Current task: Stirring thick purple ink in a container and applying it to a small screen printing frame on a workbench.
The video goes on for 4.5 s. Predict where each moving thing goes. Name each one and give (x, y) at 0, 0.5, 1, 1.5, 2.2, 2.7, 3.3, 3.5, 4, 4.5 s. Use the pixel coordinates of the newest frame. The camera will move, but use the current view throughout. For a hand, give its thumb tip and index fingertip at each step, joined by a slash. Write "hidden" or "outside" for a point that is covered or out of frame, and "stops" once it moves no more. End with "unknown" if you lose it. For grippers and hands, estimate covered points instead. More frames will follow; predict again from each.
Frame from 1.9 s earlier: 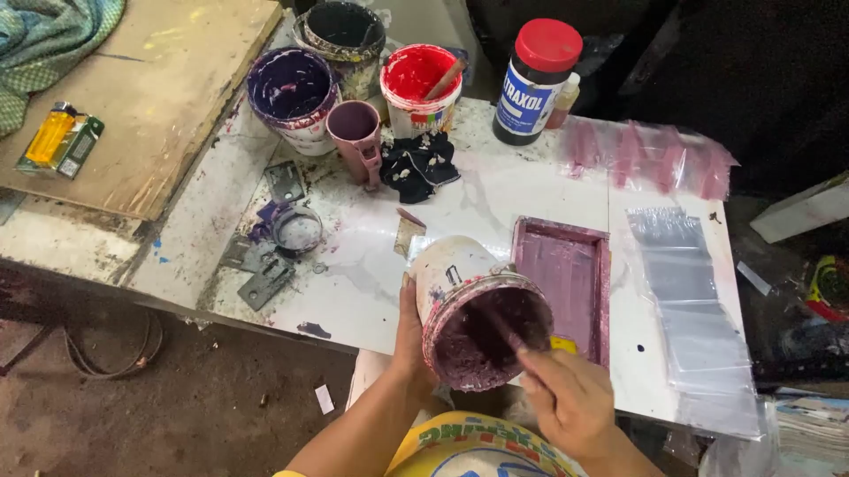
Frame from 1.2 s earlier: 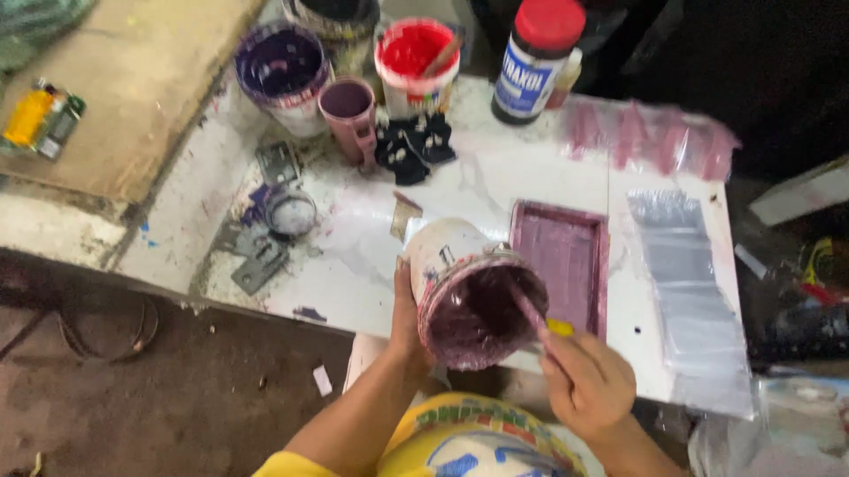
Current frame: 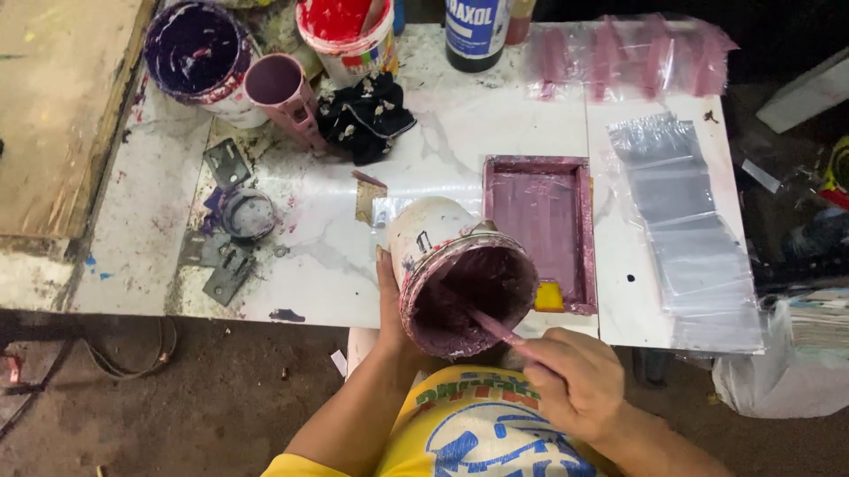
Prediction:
white tub of mauve ink: (460, 278) (447, 273) (454, 273) (489, 244) (553, 245) (557, 250) (537, 241) (535, 238) (535, 242) (528, 244)
ink-coated stirring stick: (497, 330) (514, 297) (516, 295) (529, 292) (609, 306) (585, 308) (575, 300) (576, 295) (553, 317) (596, 276)
left hand: (378, 254)/(442, 240) (367, 250)/(432, 229) (372, 250)/(438, 236) (408, 212)/(475, 202) (478, 197)/(553, 193) (483, 206)/(553, 207) (459, 197)/(527, 191) (455, 194)/(524, 190) (456, 197)/(516, 197) (454, 204)/(513, 202)
right hand: (530, 366)/(519, 344) (540, 344)/(534, 318) (525, 340)/(523, 314) (536, 327)/(535, 307) (610, 335)/(612, 318) (593, 325)/(579, 303) (604, 351)/(588, 324) (597, 320)/(576, 294) (581, 351)/(570, 335) (613, 327)/(608, 309)

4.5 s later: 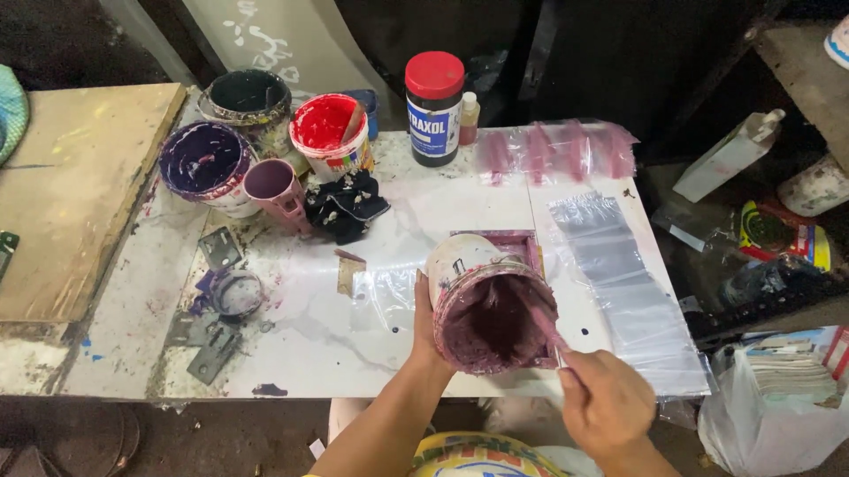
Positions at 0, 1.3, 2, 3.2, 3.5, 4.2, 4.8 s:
ink-coated stirring stick: (547, 327) (523, 347) (524, 346) (521, 357) (543, 342) (527, 352) (522, 365)
left hand: (421, 273)/(472, 268) (417, 274)/(472, 269) (417, 275)/(470, 268) (422, 277)/(461, 272) (421, 278)/(454, 271) (415, 276)/(459, 271) (412, 276)/(460, 268)
right hand: (566, 371)/(562, 356) (539, 368)/(522, 347) (539, 367)/(526, 346) (536, 375)/(526, 362) (544, 367)/(542, 356) (555, 399)/(550, 375) (551, 395)/(540, 376)

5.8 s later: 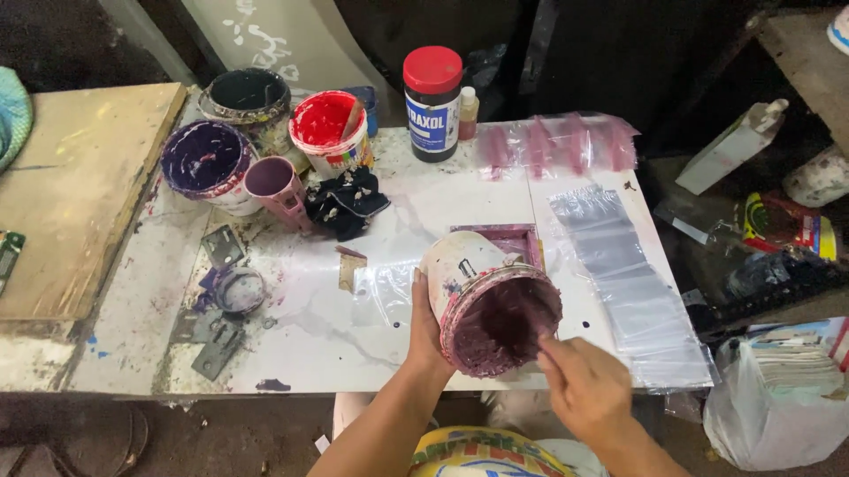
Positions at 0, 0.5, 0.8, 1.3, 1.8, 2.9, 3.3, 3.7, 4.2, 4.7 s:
white tub of mauve ink: (491, 305) (492, 304) (489, 301) (490, 296) (514, 301) (483, 293) (507, 290) (502, 295) (492, 292) (498, 290)
left hand: (417, 272)/(458, 263) (417, 270)/(463, 265) (417, 270)/(457, 265) (424, 262)/(470, 260) (444, 261)/(495, 258) (423, 264)/(475, 260) (436, 253)/(480, 251) (438, 254)/(469, 260) (421, 260)/(471, 253) (429, 251)/(469, 258)
right hand: (542, 357)/(542, 343) (538, 370)/(536, 354) (569, 356)/(562, 341) (565, 369)/(560, 357) (550, 375)/(544, 362) (550, 362)/(541, 347) (556, 372)/(550, 352) (574, 358)/(558, 348) (576, 390)/(568, 371) (577, 380)/(570, 363)

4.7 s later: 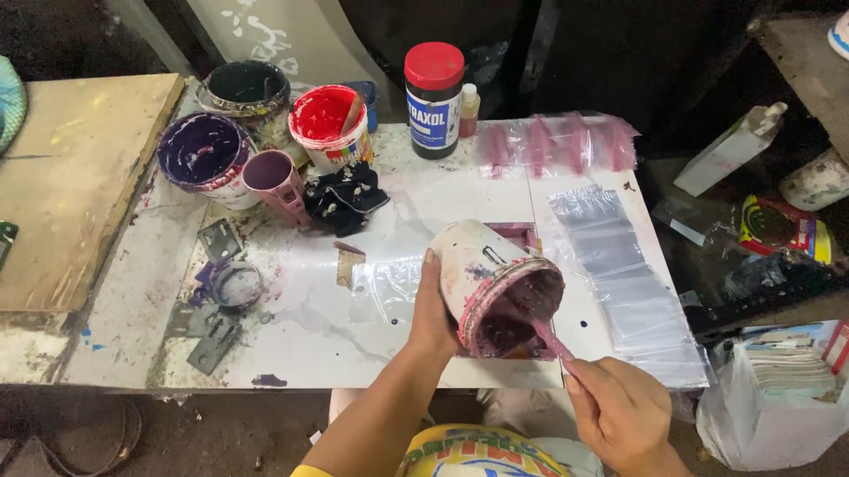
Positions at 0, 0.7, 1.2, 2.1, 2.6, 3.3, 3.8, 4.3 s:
white tub of mauve ink: (496, 289) (488, 260) (503, 228) (511, 284) (510, 275) (498, 290) stops
ink-coated stirring stick: (553, 343) (552, 321) (559, 336) (523, 331) (569, 342) (543, 326) (533, 325) (550, 327)
left hand: (428, 250)/(468, 257) (416, 224)/(470, 219) (419, 197)/(479, 191) (440, 248)/(503, 237) (434, 235)/(478, 228) (424, 260)/(483, 253) (423, 261)/(476, 256) (425, 257)/(484, 255)
right hand: (575, 380)/(568, 362) (592, 385)/(584, 361) (602, 405)/(596, 380) (534, 355)/(521, 331) (586, 388)/(584, 364) (558, 341)/(545, 326) (570, 356)/(558, 339) (559, 347)/(553, 340)

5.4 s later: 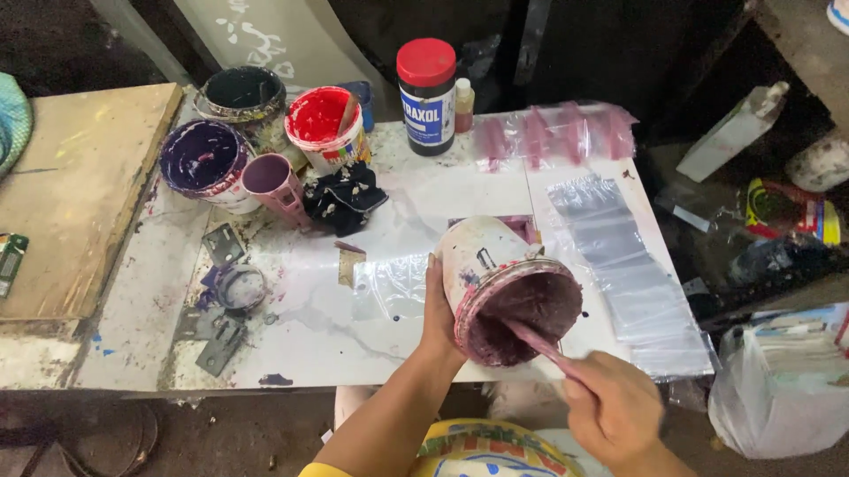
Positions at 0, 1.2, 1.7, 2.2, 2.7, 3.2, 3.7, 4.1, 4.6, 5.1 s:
ink-coated stirring stick: (544, 347) (541, 334) (516, 346) (542, 309) (497, 337) (516, 318) (530, 316) (515, 325) (526, 333) (546, 336)
left hand: (434, 255)/(477, 246) (423, 256)/(470, 250) (421, 258)/(472, 248) (421, 260)/(476, 255) (435, 262)/(488, 259) (431, 262)/(488, 262) (431, 261)/(488, 260) (428, 259)/(486, 257) (425, 261)/(483, 259) (428, 259)/(468, 255)
right hand: (576, 377)/(562, 364) (554, 355)/(548, 343) (531, 375)/(525, 359) (551, 340)/(553, 320) (511, 374)/(505, 352) (528, 355)/(523, 329) (549, 350)/(541, 328) (535, 353)/(528, 329) (545, 357)/(535, 335) (554, 356)/(551, 340)

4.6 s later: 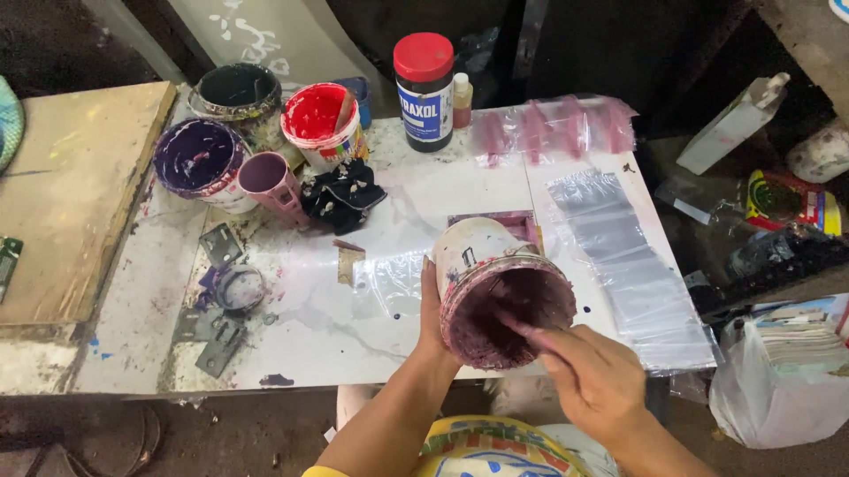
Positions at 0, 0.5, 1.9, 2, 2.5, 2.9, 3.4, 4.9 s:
ink-coated stirring stick: (527, 331) (547, 333) (561, 327) (566, 326) (550, 334) (557, 323) (547, 333) (546, 325)
left hand: (424, 260)/(482, 256) (426, 257)/(467, 252) (430, 261)/(473, 257) (430, 260)/(473, 254) stops
right hand: (546, 355)/(536, 333) (554, 354)/(552, 338) (593, 343)/(582, 330) (572, 346)/(567, 332) (589, 350)/(575, 337) (576, 342)/(566, 324) (587, 346)/(571, 337) (554, 343)/(552, 332)

